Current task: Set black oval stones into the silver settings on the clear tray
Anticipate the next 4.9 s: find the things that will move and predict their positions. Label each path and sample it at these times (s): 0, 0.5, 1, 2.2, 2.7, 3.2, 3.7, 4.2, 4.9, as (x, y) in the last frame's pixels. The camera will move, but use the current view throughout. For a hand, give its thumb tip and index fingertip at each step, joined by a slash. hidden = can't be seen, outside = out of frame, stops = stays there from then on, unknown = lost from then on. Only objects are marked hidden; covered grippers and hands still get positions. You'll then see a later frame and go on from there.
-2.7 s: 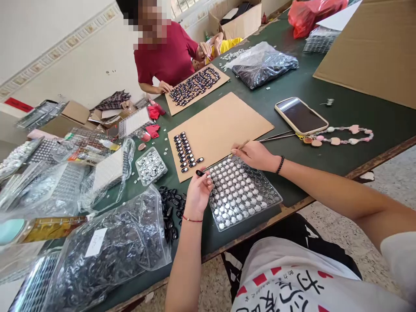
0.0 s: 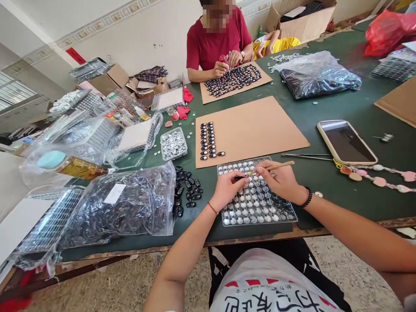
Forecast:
wooden pick-up stick: (272, 168) (266, 175) (274, 167) (287, 160) (280, 165) (271, 173) (267, 173) (265, 174) (264, 177)
left hand: (249, 180)/(247, 178) (250, 181)/(248, 176) (246, 178)/(245, 177) (193, 153)/(197, 151) (247, 180)/(247, 180) (248, 182)/(247, 174) stops
right hand: (259, 170)/(256, 174) (254, 177)/(251, 179) (260, 169)/(256, 174) (273, 161)/(265, 165) (264, 167)/(260, 169) (257, 175)/(253, 175) (254, 175)/(251, 177) (253, 177)/(250, 178) (252, 179)/(249, 180)

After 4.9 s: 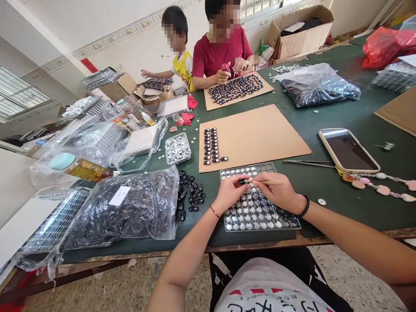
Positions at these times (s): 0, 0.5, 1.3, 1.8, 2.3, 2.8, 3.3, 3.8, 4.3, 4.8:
wooden pick-up stick: (267, 183) (263, 190) (272, 169) (271, 169) (263, 168) (257, 170) (256, 158) (223, 148) (260, 142) (276, 145)
black oval piece: (243, 182) (240, 183) (239, 182) (239, 181) (243, 182) (249, 181) (247, 167) (223, 156) stops
black oval piece: hidden hidden hidden hidden hidden hidden hidden hidden (190, 195) (203, 164)
left hand: (252, 185)/(251, 179) (247, 185)/(249, 180) (247, 184)/(249, 179) (247, 184)/(248, 179) (251, 185)/(249, 179) (236, 190)/(236, 180) (204, 196)/(201, 192) (194, 195)/(194, 192) (193, 188)/(193, 185) (205, 167)/(209, 165)
right hand: (255, 184)/(252, 185) (253, 190)/(250, 191) (265, 162)/(269, 176) (264, 162)/(268, 176) (254, 176)/(254, 175) (254, 180)/(251, 180) (250, 167)/(249, 166) (224, 154)/(225, 155) (256, 148)/(255, 149) (272, 143)/(266, 154)

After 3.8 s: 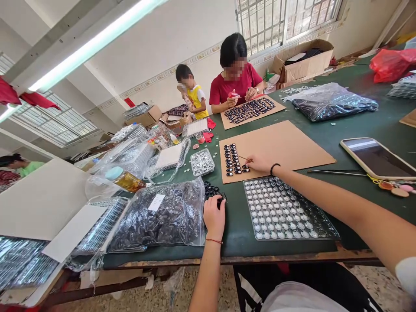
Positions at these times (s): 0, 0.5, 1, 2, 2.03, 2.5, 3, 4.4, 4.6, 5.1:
wooden pick-up stick: (245, 159) (282, 151) (299, 153) (296, 156) (295, 157) (302, 157) (300, 161) (288, 182) (287, 179) (290, 174)
black oval piece: hidden (219, 200) (229, 172) (255, 182) (256, 184) (256, 186) hidden hidden hidden hidden
left hand: (222, 201)/(222, 199) (223, 193)/(221, 191) (231, 175)/(234, 173) (265, 180)/(263, 179) (268, 182)/(265, 178) (264, 182)/(265, 185) (217, 160)/(217, 159) (268, 178)/(267, 186) (269, 180)/(266, 186) (271, 181)/(269, 189)
right hand: (247, 164)/(247, 166) (278, 156)/(277, 158) (295, 150)/(290, 161) (290, 156)/(284, 165) (290, 157)/(284, 166) (296, 155)/(292, 164) (294, 159)/(291, 168) (280, 184)/(274, 184) (281, 181)/(275, 181) (283, 177)/(282, 179)

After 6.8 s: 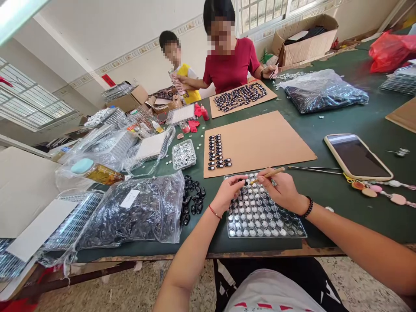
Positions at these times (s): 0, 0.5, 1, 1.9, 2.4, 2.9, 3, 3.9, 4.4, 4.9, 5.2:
wooden pick-up stick: (268, 176) (269, 175) (272, 173) (271, 174) (268, 176) (266, 180) (265, 180) (264, 177) (263, 173) (258, 169) (256, 171)
left hand: (246, 181)/(249, 178) (245, 179)/(247, 185) (243, 178)/(249, 180) (251, 183)/(252, 186) (254, 187)/(251, 182) (254, 188)/(252, 181) (254, 188)/(253, 181) (255, 188)/(253, 184) (249, 182)/(250, 181) stops
right hand: (261, 178)/(260, 181) (262, 177)/(261, 181) (263, 175)/(262, 179) (262, 177)/(262, 180) (260, 179)/(259, 181) (256, 182)/(256, 184) (256, 183)/(256, 185) (256, 178)/(256, 181) (256, 170)/(259, 181) (251, 179)/(251, 176) (251, 182)/(250, 178)

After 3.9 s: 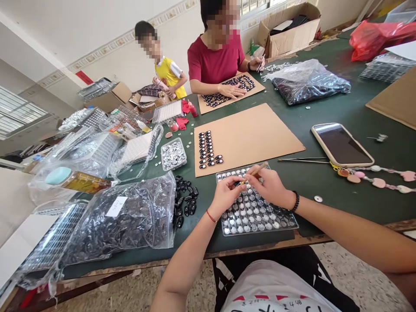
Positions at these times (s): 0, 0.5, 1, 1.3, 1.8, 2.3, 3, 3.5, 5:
wooden pick-up stick: (254, 173) (254, 170) (248, 166) (247, 167) (245, 169) (245, 169) (232, 146) (216, 149) (268, 169)
black oval piece: (237, 184) (236, 181) (239, 179) (238, 178) (237, 179) (238, 178) (227, 155) (216, 155) (218, 153)
black oval piece: hidden hidden hidden hidden hidden hidden (211, 177) (215, 177) (226, 178)
left hand: (247, 185)/(245, 181) (240, 179)/(241, 179) (237, 176)/(243, 175) (238, 178)/(241, 176) (236, 177)/(237, 178) (237, 178)/(237, 178) (217, 178)/(211, 170) (213, 173)/(214, 172) (234, 177)/(236, 175)
right hand: (247, 175)/(247, 179) (246, 167)/(250, 178) (243, 176)/(243, 173) (242, 179)/(241, 175) (242, 180)/(242, 179) (242, 179)/(242, 178) (229, 154)/(230, 154) (217, 153)/(219, 155) (259, 172)/(257, 176)

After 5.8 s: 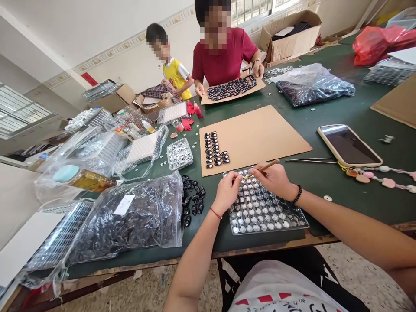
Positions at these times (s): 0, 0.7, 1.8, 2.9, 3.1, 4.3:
wooden pick-up stick: (262, 169) (275, 157) (266, 170) (262, 177) (262, 180) (254, 165)
black oval piece: (235, 179) (233, 179) (244, 180) (243, 179) (243, 179) (247, 175)
left hand: (241, 176)/(241, 182) (242, 173)/(241, 172) (255, 183)/(252, 179) (251, 181)/(250, 176) (251, 180)/(250, 176) (242, 180)/(244, 176)
right hand: (252, 170)/(253, 175) (263, 158)/(259, 165) (254, 171)/(251, 175) (252, 178)/(251, 181) (251, 180)/(250, 184) (250, 174)/(251, 174)

